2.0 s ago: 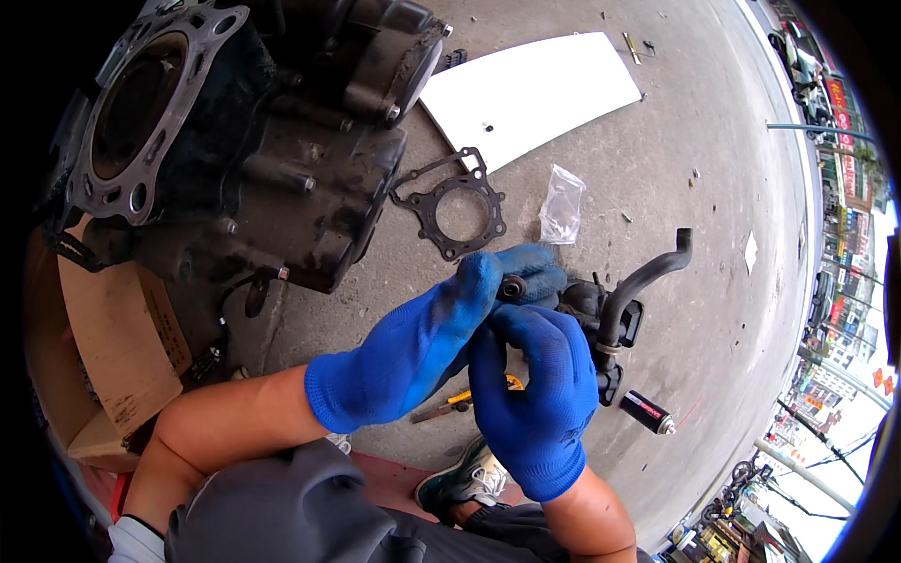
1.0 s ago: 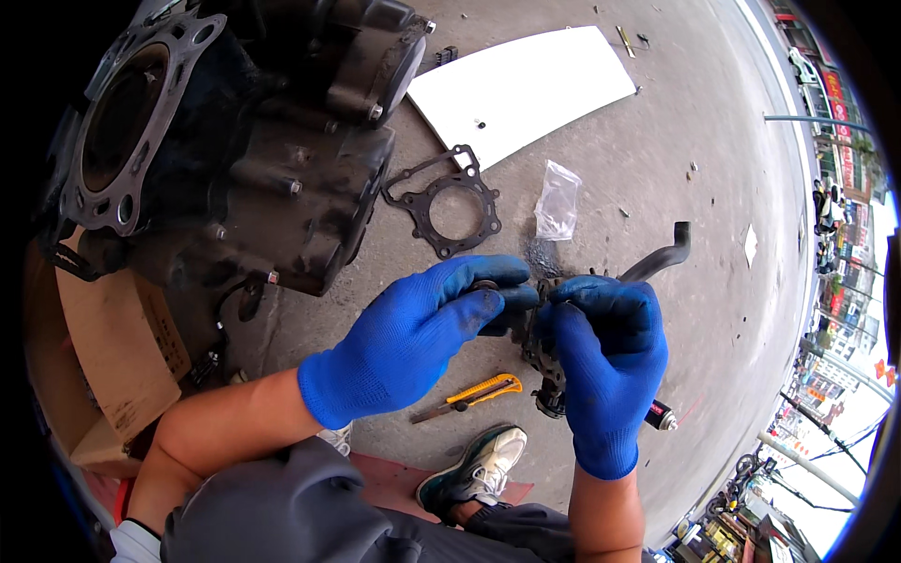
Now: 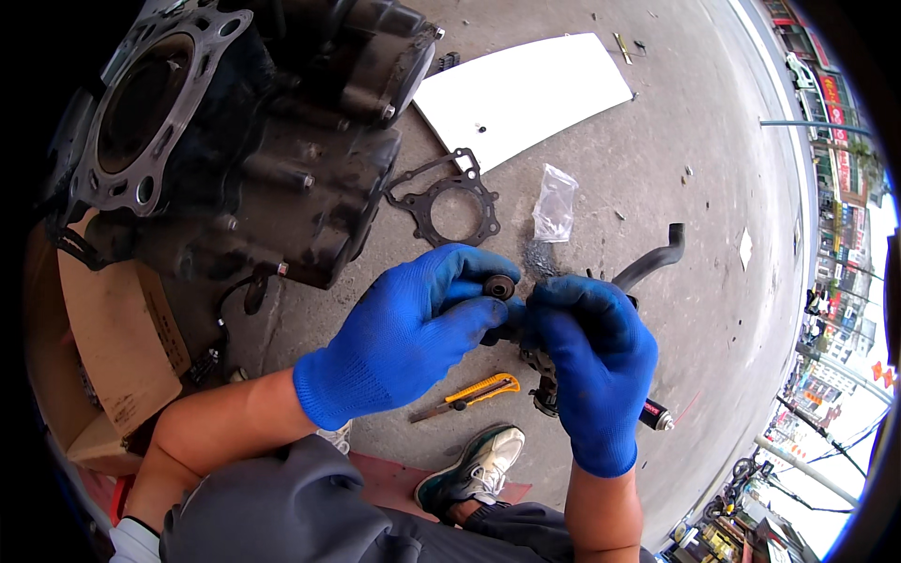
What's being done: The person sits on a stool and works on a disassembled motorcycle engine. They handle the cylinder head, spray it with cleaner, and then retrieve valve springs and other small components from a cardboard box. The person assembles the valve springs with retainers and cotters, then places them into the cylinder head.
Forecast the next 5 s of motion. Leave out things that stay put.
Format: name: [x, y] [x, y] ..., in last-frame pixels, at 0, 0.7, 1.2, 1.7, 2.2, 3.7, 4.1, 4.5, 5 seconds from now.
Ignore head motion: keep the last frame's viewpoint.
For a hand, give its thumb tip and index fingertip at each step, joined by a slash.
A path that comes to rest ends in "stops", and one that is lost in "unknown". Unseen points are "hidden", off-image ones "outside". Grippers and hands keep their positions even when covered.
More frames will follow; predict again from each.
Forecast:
round metal valve spring retainer: [498, 289] [510, 306] [512, 314] [515, 322] [516, 322] [514, 321] [511, 317] [507, 312] [502, 310]
left hand: [488, 310]/[505, 276] [500, 326]/[514, 294] [491, 330]/[508, 305] [489, 340]/[511, 310] [501, 342]/[519, 312] [492, 346]/[507, 315] [493, 346]/[511, 314] [489, 337]/[509, 309] [486, 337]/[505, 308]
right hand: [551, 314]/[548, 287] [525, 323]/[530, 295] [523, 325]/[527, 304] [521, 328]/[532, 311] [536, 330]/[530, 304] [524, 328]/[528, 311] [525, 332]/[529, 310] [515, 317]/[521, 305] [508, 318]/[518, 310]

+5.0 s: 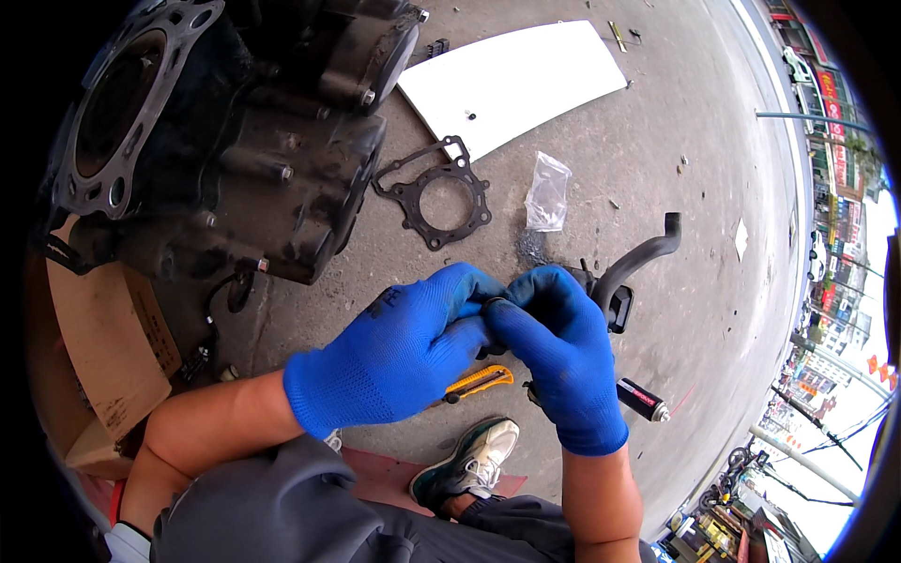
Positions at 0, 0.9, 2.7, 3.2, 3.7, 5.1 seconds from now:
round metal valve spring retainer: [494, 303] [493, 306] hidden hidden hidden [585, 494]
left hand: [478, 330]/[497, 300] [479, 331]/[499, 303] [100, 413]/[118, 379] [117, 369]/[118, 346] unknown
right hand: [501, 311]/[511, 302] [505, 317]/[510, 301] [463, 276]/[435, 264] [459, 295]/[436, 273] [451, 320]/[431, 202] [619, 486]/[603, 459]

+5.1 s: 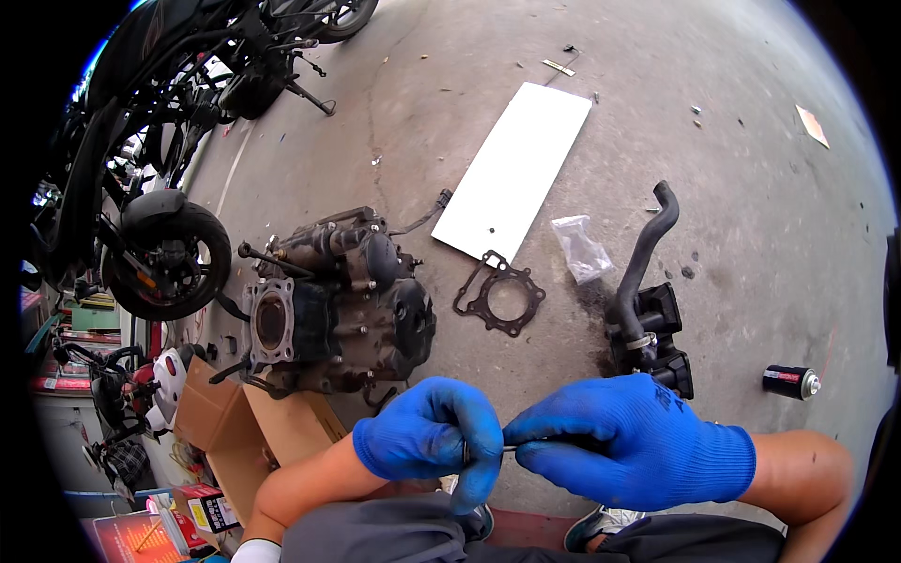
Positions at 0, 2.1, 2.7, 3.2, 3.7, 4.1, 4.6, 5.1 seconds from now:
round metal valve spring retainer: [466, 452] [521, 412] [485, 418] [466, 439] [494, 403] [500, 409] [508, 413] [512, 417]
thin-stemmed metal engine valve: [515, 448] [559, 404] [525, 417] [494, 445] [543, 397] [524, 401] [529, 395] [533, 396]
left hand: [438, 444]/[486, 446] [496, 431]/[537, 387] [469, 420]/[499, 401] [426, 437]/[448, 442] [486, 413]/[505, 387] [488, 417]/[509, 396] [494, 435]/[516, 395] [498, 441]/[517, 399]
right hand: [538, 464]/[515, 437] [550, 426]/[547, 410] [541, 433]/[533, 415] [520, 459]/[520, 444] [540, 413]/[524, 412] [527, 417]/[514, 425] [522, 410]/[520, 427] [524, 411]/[524, 433]

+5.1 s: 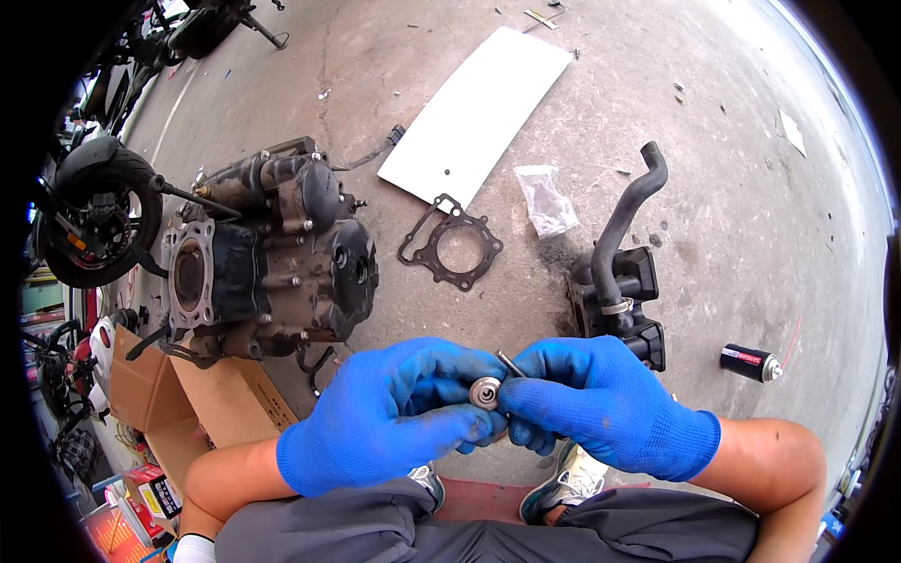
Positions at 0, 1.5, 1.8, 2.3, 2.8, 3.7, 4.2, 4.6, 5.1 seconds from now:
round metal valve spring retainer: [486, 393] [438, 425] [434, 423] [456, 428] [459, 435] [508, 427] [519, 425] stops
thin-stemmed metal engine valve: [514, 367] [491, 414] [487, 420] [498, 424] [495, 435] hidden hidden hidden hidden
left hand: [471, 423]/[491, 370] [409, 411]/[450, 413] [405, 407]/[447, 407] [431, 417]/[476, 408] [432, 424]/[479, 419] [490, 430]/[525, 412] [493, 445]/[540, 412] [492, 450]/[543, 413] [499, 439]/[541, 418]
right hand: [506, 388]/[501, 412] [522, 434]/[514, 415] [521, 440]/[518, 423] [524, 443]/[521, 424] [523, 452]/[515, 434] [539, 434]/[523, 414] [549, 423]/[531, 407] stops

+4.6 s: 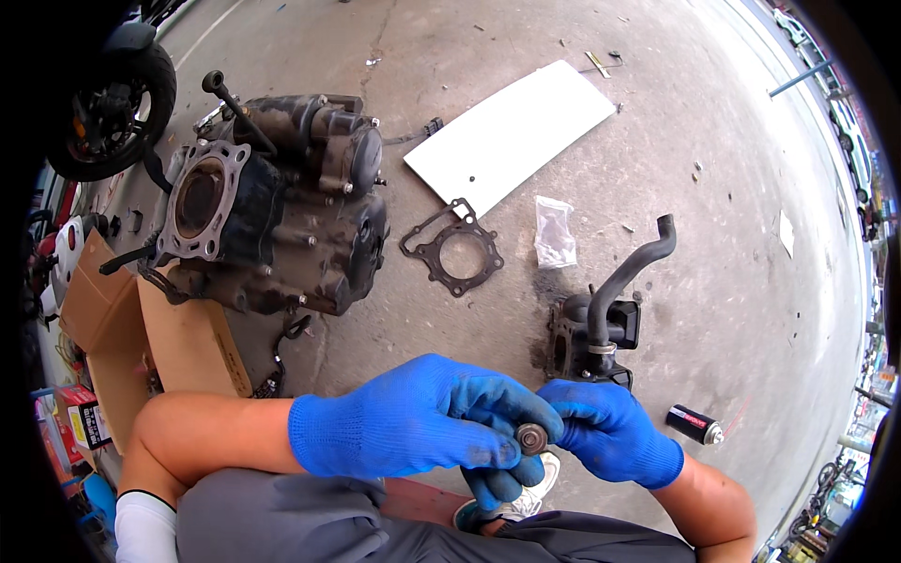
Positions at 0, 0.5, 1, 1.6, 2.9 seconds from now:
round metal valve spring retainer: [531, 438] [526, 438] [523, 446] [525, 453] [523, 458]
left hand: [506, 453]/[544, 427] [511, 444]/[542, 432] [505, 450]/[541, 441] [504, 456]/[545, 444] [502, 467]/[543, 450]
right hand: [539, 440]/[525, 424] [539, 438]/[526, 422] [544, 447]/[530, 428] [549, 458]/[536, 435] [548, 460]/[535, 438]

